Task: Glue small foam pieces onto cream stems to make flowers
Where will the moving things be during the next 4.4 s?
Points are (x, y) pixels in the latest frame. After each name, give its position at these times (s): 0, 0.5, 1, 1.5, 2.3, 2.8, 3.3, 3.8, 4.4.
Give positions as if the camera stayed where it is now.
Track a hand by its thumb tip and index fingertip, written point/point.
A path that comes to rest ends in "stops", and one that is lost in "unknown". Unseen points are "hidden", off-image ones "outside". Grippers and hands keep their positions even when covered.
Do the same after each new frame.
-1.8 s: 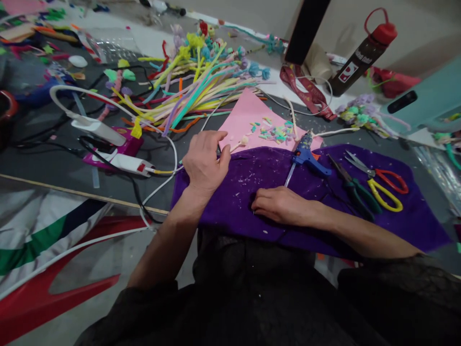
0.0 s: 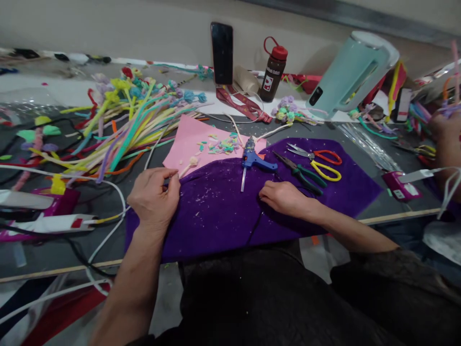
left hand: (175, 179)/(177, 173) (176, 179)/(177, 173) (176, 179)/(177, 173) (175, 180)/(176, 173) (173, 178)/(172, 175) (116, 177)/(120, 172) (140, 138)/(146, 136) (135, 141)/(136, 142) (91, 108)/(98, 112)
right hand: (263, 199)/(263, 200) (280, 203)/(279, 204) (271, 201)/(273, 203) (294, 140)/(291, 144) (291, 123)/(289, 122) (284, 141)/(285, 137) (280, 148)/(280, 144) (277, 153)/(276, 151) (275, 155)/(275, 153)

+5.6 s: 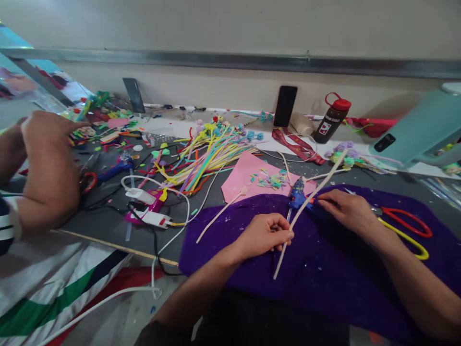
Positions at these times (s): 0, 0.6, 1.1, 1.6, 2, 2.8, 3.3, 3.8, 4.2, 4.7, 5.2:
cream stem with coiled flower head: (218, 213) (230, 226) (241, 236) (239, 257) (244, 244) (246, 234) stops
plain cream pipe cleaner: (301, 209) (236, 206) (216, 207) (260, 230) (258, 245) (227, 205) (226, 216) (229, 228) (222, 234) (215, 236) (212, 238)
scissors with red and yellow handles: (393, 222) (393, 222) (393, 222) (393, 222) (393, 222) (393, 222) (384, 215) (413, 217) (294, 209) (273, 198) (280, 201)
left hand: (295, 235)/(290, 235) (236, 217)/(233, 218) (220, 213)/(220, 216) (266, 233)/(261, 237) (246, 196)/(250, 196) (237, 179)/(237, 181) (239, 189)/(242, 190) (242, 192)/(246, 185) (237, 192)/(242, 177) (235, 195)/(242, 176) (241, 197)/(246, 180)
right hand: (322, 204)/(317, 201) (240, 204)/(237, 204) (256, 211)/(255, 211) (262, 206)/(264, 215) (253, 219)/(253, 227) (319, 233)/(312, 234) (393, 228)/(390, 210) (403, 225)/(409, 197) (290, 221)/(287, 180) (269, 210)/(263, 189) (271, 211)/(266, 194)

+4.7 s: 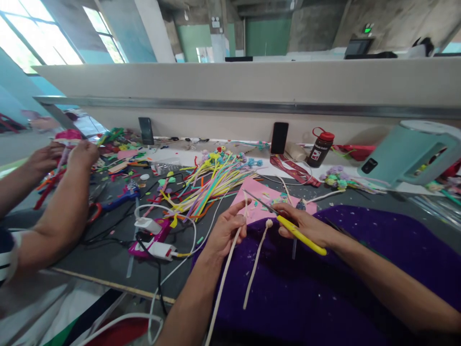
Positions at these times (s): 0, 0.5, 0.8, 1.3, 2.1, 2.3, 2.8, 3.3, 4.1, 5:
plain cream pipe cleaner: (228, 263) (225, 266) (225, 266) (224, 268) (236, 276) (238, 275) (246, 274) (248, 271) (236, 269) (240, 269)
scissors with red and yellow handles: (283, 220) (287, 223) (282, 222) (276, 217) (272, 215) (272, 214) (268, 218) (278, 219) (270, 218) (280, 226)
left hand: (246, 219)/(250, 201) (251, 220)/(253, 204) (252, 221)/(255, 206) (251, 216)/(252, 210) (256, 220)/(252, 225) (256, 221)/(253, 226) (254, 221)/(252, 228) (253, 213)/(252, 217) (254, 216)/(250, 223) (251, 213)/(250, 218)
right hand: (279, 233)/(271, 212) (281, 233)/(274, 217) (276, 232)/(269, 217) (268, 222)/(267, 224) (264, 222)/(267, 224) (264, 221)/(268, 223) (261, 223)/(265, 225) (269, 226)/(270, 223) (260, 224)/(264, 225) (270, 231)/(271, 227)

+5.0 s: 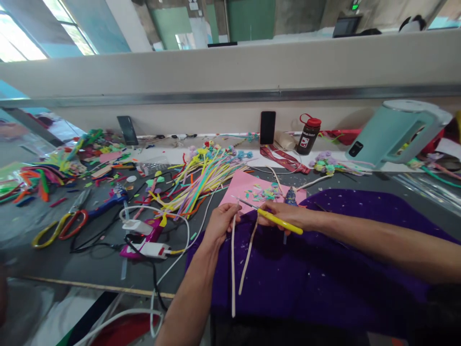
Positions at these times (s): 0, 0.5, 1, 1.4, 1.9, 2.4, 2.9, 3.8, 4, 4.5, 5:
plain cream pipe cleaner: (233, 259) (238, 260) (237, 255) (234, 253) (232, 254) (231, 253) (237, 246) (234, 243) (233, 243) (236, 235) (237, 235)
scissors with red and yellow handles: (268, 215) (259, 218) (259, 213) (269, 208) (262, 216) (260, 216) (258, 212) (264, 217) (262, 219) (258, 209) (258, 211)
left hand: (240, 206)/(241, 211) (242, 206)/(240, 212) (245, 211)/(242, 220) (241, 206)/(240, 215) (241, 205)/(239, 212) (242, 206)/(240, 213) (245, 211)/(241, 221) (239, 206)/(239, 209) (239, 207)/(239, 209) (241, 208)/(241, 215) (243, 214)/(242, 221)
right hand: (259, 221)/(261, 217) (249, 221)/(252, 221) (252, 218)/(254, 218) (260, 214)/(261, 212) (254, 223)/(258, 222) (252, 221)/(254, 221) (252, 220)/(254, 219) (255, 224)/(257, 220) (251, 226)/(254, 220) (248, 214)/(253, 215) (253, 219)/(254, 216)

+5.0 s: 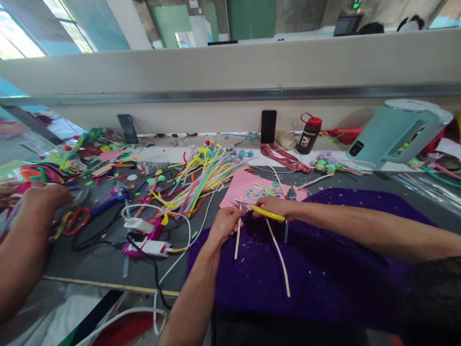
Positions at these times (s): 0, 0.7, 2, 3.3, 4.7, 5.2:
plain cream pipe cleaner: (238, 234) (234, 233) (237, 227) (235, 228) (237, 220) (236, 217)
scissors with red and yellow handles: (259, 210) (267, 215) (259, 211) (262, 217) (264, 215) (259, 209)
left hand: (244, 212)/(243, 219) (242, 204)/(241, 209) (245, 207)/(242, 219) (241, 206)/(240, 212) stops

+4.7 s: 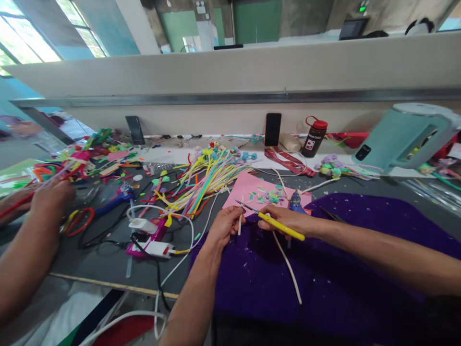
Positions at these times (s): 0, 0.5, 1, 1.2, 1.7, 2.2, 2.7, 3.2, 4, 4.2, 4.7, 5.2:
plain cream pipe cleaner: (240, 223) (239, 220) (241, 218) (240, 218) (240, 218) (242, 209) hidden hidden hidden hidden hidden hidden
scissors with red and yellow handles: (268, 219) (261, 213) (270, 209) (273, 216) (266, 218) (265, 215) (275, 214) (263, 220) (270, 209) (298, 207) (397, 218) (403, 249)
right hand: (258, 228)/(260, 222) (252, 219)/(257, 220) (262, 214)/(267, 216) (265, 223)/(267, 220) (257, 224)/(260, 223) (262, 224)/(259, 219) (266, 220)/(268, 218) (255, 226)/(257, 226) (264, 216)/(267, 218) (289, 214)/(285, 207) (392, 219)/(393, 206) (336, 213)/(331, 201)

